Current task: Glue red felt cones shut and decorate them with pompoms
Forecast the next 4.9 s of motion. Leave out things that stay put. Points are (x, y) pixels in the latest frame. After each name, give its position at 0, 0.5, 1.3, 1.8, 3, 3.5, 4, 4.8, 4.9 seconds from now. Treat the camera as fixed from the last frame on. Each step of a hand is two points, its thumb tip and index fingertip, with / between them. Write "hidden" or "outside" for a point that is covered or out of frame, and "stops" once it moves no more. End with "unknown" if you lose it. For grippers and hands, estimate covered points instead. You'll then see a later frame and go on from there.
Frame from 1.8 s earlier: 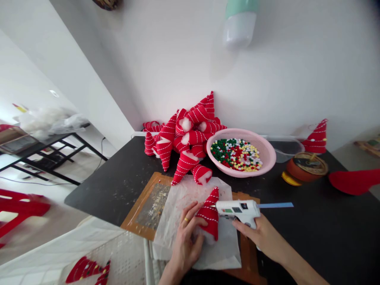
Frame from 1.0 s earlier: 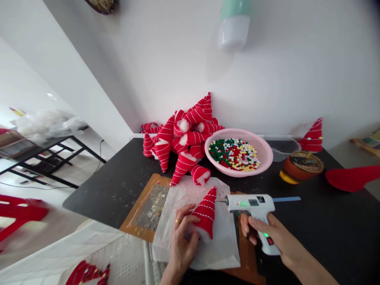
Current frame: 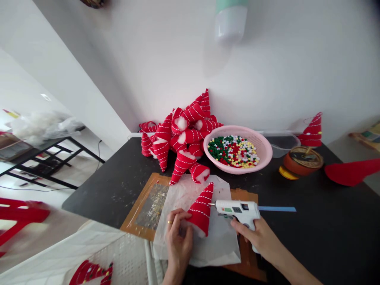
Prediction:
white hot glue gun: (242, 211) (241, 213) (243, 213) (242, 213) (241, 207) (241, 207) (245, 208) (244, 199) (243, 200)
left hand: (185, 227)/(190, 218) (185, 226)/(191, 218) (185, 227)/(191, 219) (185, 226)/(191, 218) (188, 229)/(195, 223) (189, 229)/(196, 223) (188, 230)/(196, 225) (195, 234)/(204, 231) (195, 234)/(205, 232)
right hand: (231, 220)/(231, 222) (231, 220)/(229, 217) (234, 221)/(230, 215) (234, 221)/(229, 216) (231, 214)/(228, 208) (232, 214)/(228, 205) (233, 216)/(237, 224) (235, 208)/(234, 204) (234, 208)/(232, 202)

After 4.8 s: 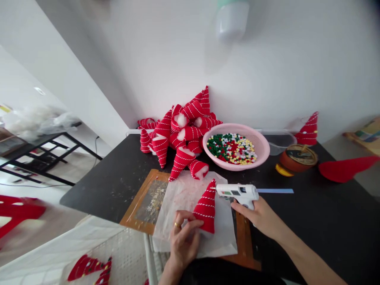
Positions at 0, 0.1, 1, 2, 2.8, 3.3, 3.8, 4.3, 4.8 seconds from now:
white hot glue gun: (242, 194) (241, 195) (239, 196) (279, 187) (273, 190) (277, 191) stops
right hand: (233, 203)/(232, 199) (232, 203)/(230, 197) (230, 203)/(227, 191) (271, 194)/(266, 194) (272, 188)/(288, 200) (268, 225)/(248, 222) (279, 138)/(263, 141) (239, 157)/(240, 156) (234, 158)/(236, 157)

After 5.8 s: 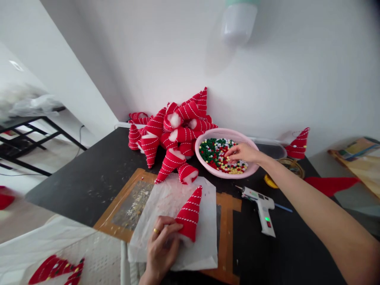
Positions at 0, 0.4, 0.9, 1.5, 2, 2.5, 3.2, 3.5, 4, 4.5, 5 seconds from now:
red felt cone with white stitching: (190, 215) (190, 214) (189, 215) (189, 214) (190, 215) (190, 216) (188, 225) (188, 224) (188, 217) stops
yellow pompom: (227, 158) (224, 166) (222, 180) hidden hidden hidden hidden hidden hidden hidden hidden
red pompom: hidden hidden hidden hidden (227, 157) (210, 179) (192, 202) (184, 213) (192, 196) (200, 213) (197, 196)
left hand: (174, 229)/(183, 227) (174, 231)/(183, 228) (174, 229)/(182, 228) (174, 228)/(182, 226) (173, 231)/(182, 228) (175, 232)/(183, 228) (175, 233)/(183, 228) (174, 233)/(182, 216) stops
right hand: (228, 159)/(226, 158) (224, 168)/(224, 166) (222, 180)/(221, 179) (222, 161)/(223, 159) (225, 161)/(227, 160) (213, 181)/(211, 181) (189, 216)/(188, 221) (187, 213)/(184, 218) (193, 199)/(192, 200) (200, 213)/(200, 215) (198, 198)/(197, 198)

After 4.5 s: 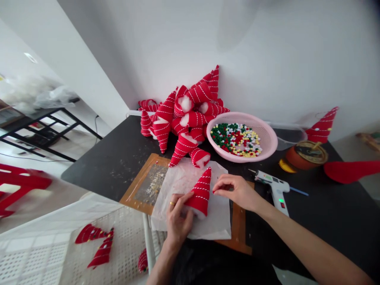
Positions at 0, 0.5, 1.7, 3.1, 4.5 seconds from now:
red pompom: (214, 192) (210, 177) hidden hidden hidden
right hand: (214, 192)/(214, 194) (211, 178)/(211, 179) (236, 142)/(237, 140) (242, 145)/(245, 144) (202, 187)/(202, 190)

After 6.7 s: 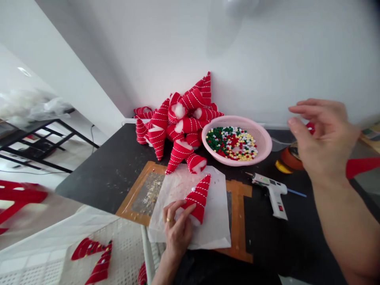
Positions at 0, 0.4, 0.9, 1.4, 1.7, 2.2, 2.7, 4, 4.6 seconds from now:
right hand: (293, 119)/(290, 105) (250, 143)/(247, 145) (232, 149)/(235, 148) (210, 193)/(212, 196) (210, 191)/(211, 194) (244, 152)/(245, 151) (224, 149)/(226, 149) (205, 198)/(204, 201) (229, 157)/(226, 157)

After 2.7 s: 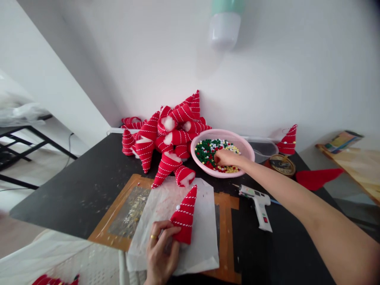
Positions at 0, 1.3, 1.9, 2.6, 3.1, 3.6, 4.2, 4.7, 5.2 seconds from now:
white pompom: (178, 207) (177, 209) (179, 210) (179, 209) (179, 209) (179, 208) (179, 208) (185, 211) (185, 211)
pale pompom: hidden hidden hidden hidden hidden hidden hidden (212, 164) (192, 195)
left hand: (171, 236)/(180, 232) (172, 238)/(180, 232) (174, 239)/(184, 233) (174, 238)/(183, 233) (174, 238)/(183, 233) (174, 238)/(183, 232) (174, 238)/(183, 232) (179, 240)/(190, 235) (182, 241)/(192, 236)
right hand: (212, 162)/(214, 162) (192, 215)/(191, 218) (216, 171)/(213, 171) (221, 164)/(223, 162) (227, 156)/(230, 156) (226, 155)/(230, 155) (223, 158)/(224, 155) (214, 163)/(214, 167) (194, 194)/(195, 196)

